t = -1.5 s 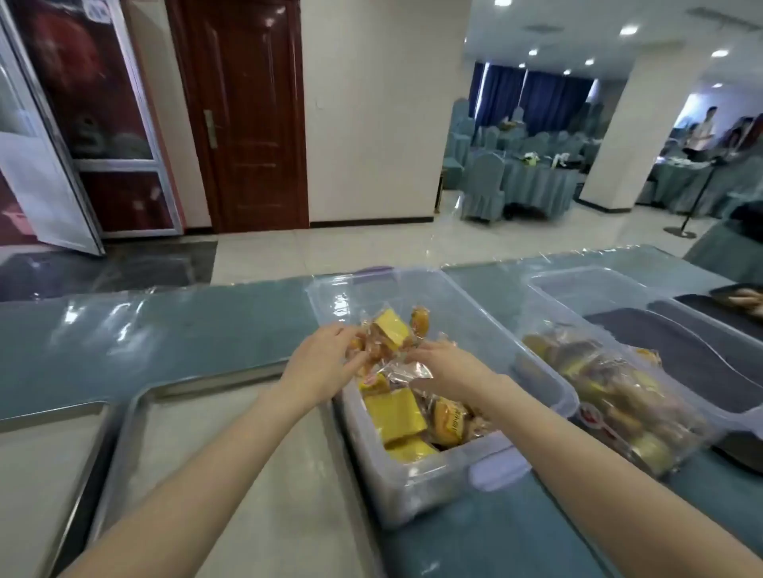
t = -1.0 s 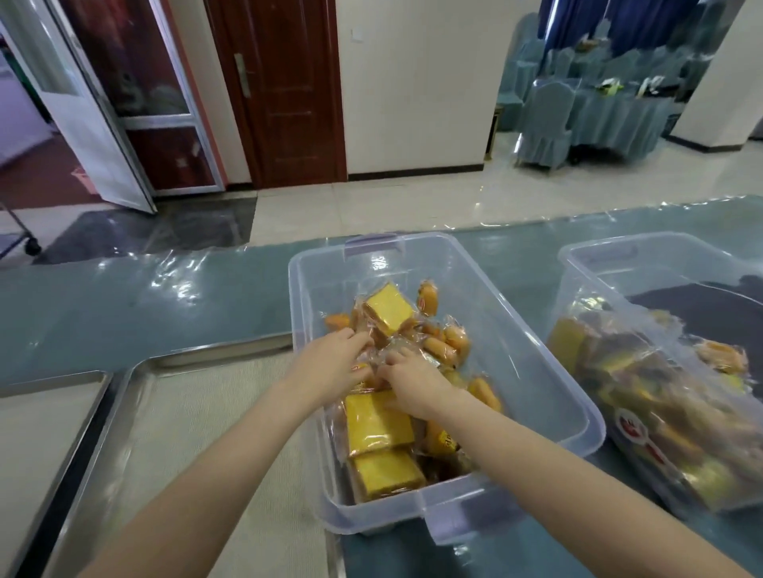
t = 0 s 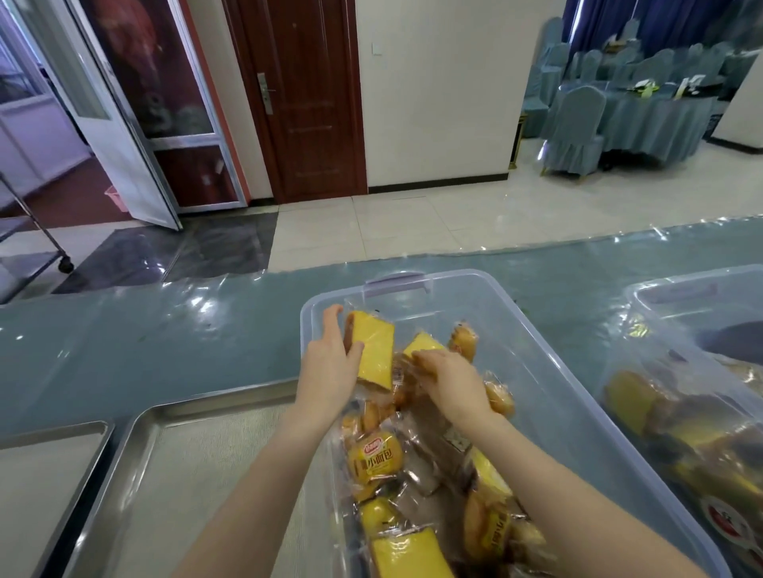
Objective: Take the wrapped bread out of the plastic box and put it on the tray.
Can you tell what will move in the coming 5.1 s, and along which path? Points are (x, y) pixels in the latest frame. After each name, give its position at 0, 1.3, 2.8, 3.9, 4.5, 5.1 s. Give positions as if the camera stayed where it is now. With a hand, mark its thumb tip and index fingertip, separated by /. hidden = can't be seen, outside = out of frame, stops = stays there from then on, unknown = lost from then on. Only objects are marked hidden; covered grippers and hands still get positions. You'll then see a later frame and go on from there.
stack of wrapped brown and yellow bread slices: (371, 349) (382, 361) (386, 349) (176, 459) (163, 449) (165, 453)
left hand: (358, 336)/(341, 304) (371, 345)/(386, 336) (349, 335)/(321, 304) (146, 446)/(138, 421) (113, 434)/(111, 421) (352, 391)/(362, 388)
right hand: (422, 371)/(410, 353) (459, 370)/(459, 358) (428, 345)/(441, 338) (160, 446)/(175, 434) (161, 421)/(184, 406) (425, 427)/(424, 419)

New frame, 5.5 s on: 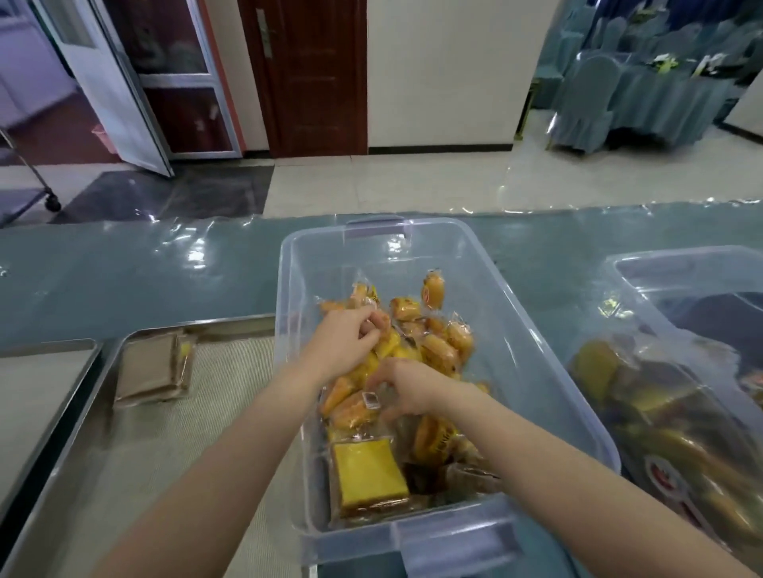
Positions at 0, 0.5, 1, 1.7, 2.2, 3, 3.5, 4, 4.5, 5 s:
stack of wrapped bread slices with yellow top: (368, 473) (366, 465) (386, 317) (355, 319) (348, 307) (360, 328) (359, 321) (337, 291) (131, 398) (128, 460)
left hand: (376, 331)/(384, 328) (375, 324)/(380, 321) (380, 295)/(370, 288) (354, 311)/(333, 271) (343, 285)/(331, 269) (367, 308)/(332, 265) (361, 290)/(320, 259) (344, 279)/(294, 238) (116, 389)/(100, 382) (86, 420)/(74, 400)
right hand: (378, 421)/(367, 391) (371, 475)/(359, 461) (402, 342)/(400, 331) (389, 399)/(390, 383) (417, 313)/(427, 302) (429, 383)/(425, 387) (442, 321)/(436, 305) (367, 278)/(364, 262) (130, 390)/(145, 374) (116, 424)/(150, 388)

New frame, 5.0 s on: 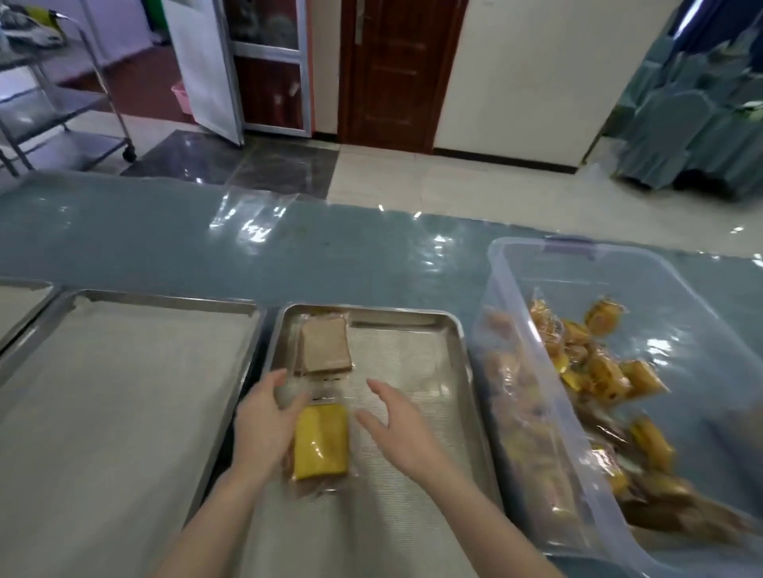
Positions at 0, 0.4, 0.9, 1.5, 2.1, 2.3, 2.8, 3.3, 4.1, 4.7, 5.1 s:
pair of small wrapped buns: hidden (590, 331) (569, 319) (569, 302) (538, 290) (569, 295) (539, 284) (565, 281) outside outside outside
small wrapped orange bun: hidden hidden (531, 363) (531, 363) (531, 363) (531, 363) (525, 366) (641, 298) outside outside outside
left hand: (308, 393)/(288, 370) (533, 335)/(544, 332) (575, 307)/(577, 298) (590, 288)/(564, 271) (555, 274)/(533, 253) (616, 277)/(567, 250) (570, 287)/(541, 242) (614, 293)/(569, 231) outside outside outside
right hand: (357, 405)/(371, 373) (621, 367)/(607, 354) (559, 358)/(559, 317) (574, 322)/(583, 276) (592, 295)/(598, 269) (579, 317)/(587, 275) (528, 389)/(524, 340) (645, 345)/(667, 272) outside outside outside

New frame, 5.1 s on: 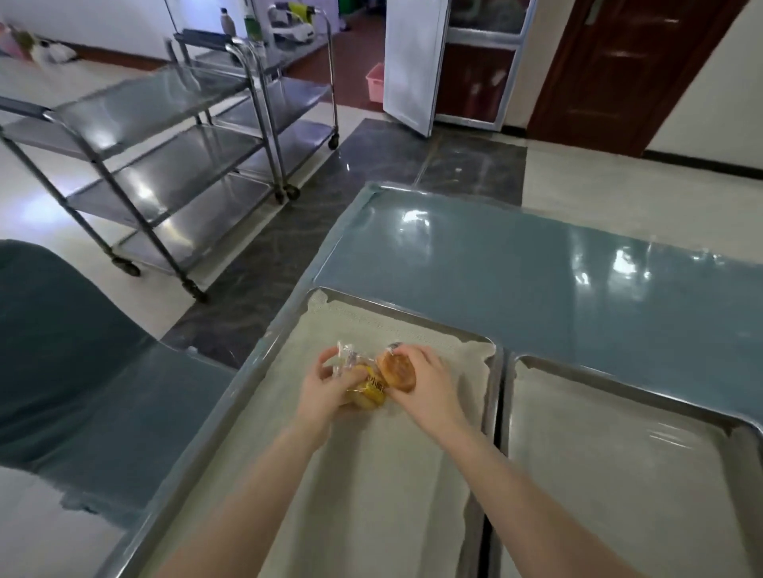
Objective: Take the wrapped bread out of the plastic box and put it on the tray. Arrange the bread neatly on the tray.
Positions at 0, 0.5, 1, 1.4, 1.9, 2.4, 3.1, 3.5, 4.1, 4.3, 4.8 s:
pair of small wrapped buns: (359, 381) (352, 368) (350, 355) (350, 355) hidden hidden hidden hidden hidden hidden hidden
small wrapped orange bun: (397, 369) (387, 344) (382, 338) (382, 338) hidden hidden hidden hidden hidden hidden hidden
left hand: (368, 374)/(344, 352) (355, 356)/(330, 313) (497, 422)/(490, 408) outside outside outside outside outside outside outside outside
right hand: (386, 389)/(389, 355) (384, 369)/(383, 325) (610, 472)/(597, 430) outside unknown

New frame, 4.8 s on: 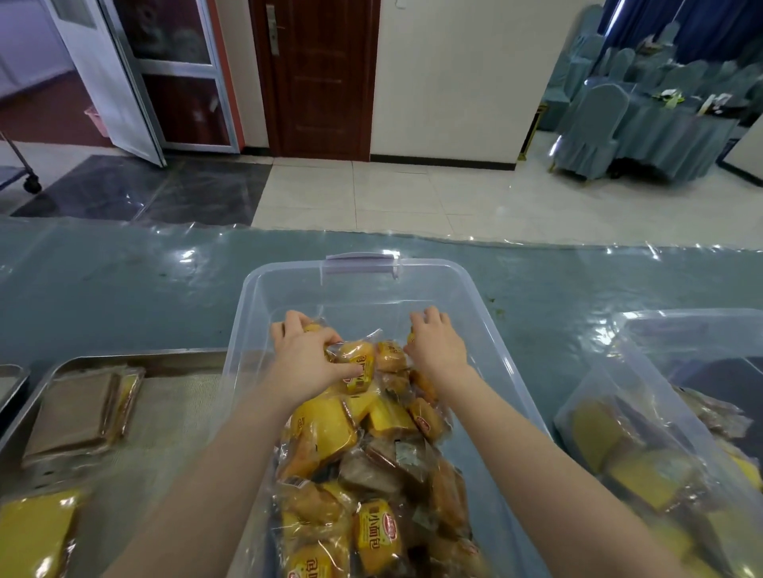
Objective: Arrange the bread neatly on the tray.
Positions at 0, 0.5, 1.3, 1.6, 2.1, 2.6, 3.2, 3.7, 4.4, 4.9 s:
bunch of wrapped buns with yellow labels: (348, 360) (350, 354) (357, 337) (356, 343) (359, 345) (360, 342) (358, 345) (353, 349) (255, 409) hidden
pair of wrapped buns with yellow labels: hidden (401, 347) (403, 338) (397, 342) (399, 340) (398, 339) (400, 372) (390, 361) (372, 360) outside
left hand: (363, 363)/(342, 339) (361, 348)/(338, 334) (367, 330)/(353, 305) (375, 343)/(339, 284) (381, 356)/(366, 301) (391, 360)/(349, 280) (380, 351)/(329, 283) (370, 354)/(323, 310) (323, 348)/(261, 304) outside
right hand: (413, 340)/(416, 315) (406, 360)/(401, 327) (410, 326)/(401, 305) (404, 331)/(393, 310) (408, 327)/(394, 309) (409, 329)/(399, 310) (403, 326)/(391, 314) (392, 368)/(391, 346) (357, 388)/(403, 321) outside

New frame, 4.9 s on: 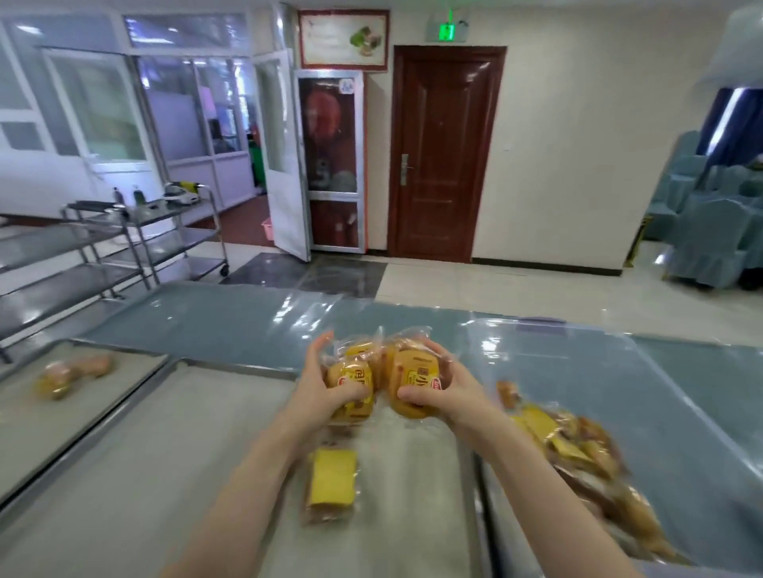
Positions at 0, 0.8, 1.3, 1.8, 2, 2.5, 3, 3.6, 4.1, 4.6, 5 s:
bunch of wrapped buns with yellow labels: (351, 380) outside outside outside outside outside outside hidden hidden hidden hidden
pair of wrapped buns with yellow labels: (414, 378) (37, 464) outside (43, 419) (55, 404) (52, 411) (52, 411) hidden hidden hidden hidden
left hand: (373, 397)/(340, 335) outside outside outside outside/(3, 383) outside (70, 416)/(89, 405) (371, 448)/(379, 442) (509, 390)/(508, 388) (538, 400)/(527, 394) (529, 389)/(525, 390)
right hand: (395, 402)/(411, 342) outside/(38, 432) outside outside/(61, 396) (11, 402)/(76, 383) (13, 389)/(65, 377) (76, 472)/(114, 454) (436, 571)/(459, 547) (611, 462)/(604, 445) (527, 483)/(524, 464) (546, 460)/(528, 451)

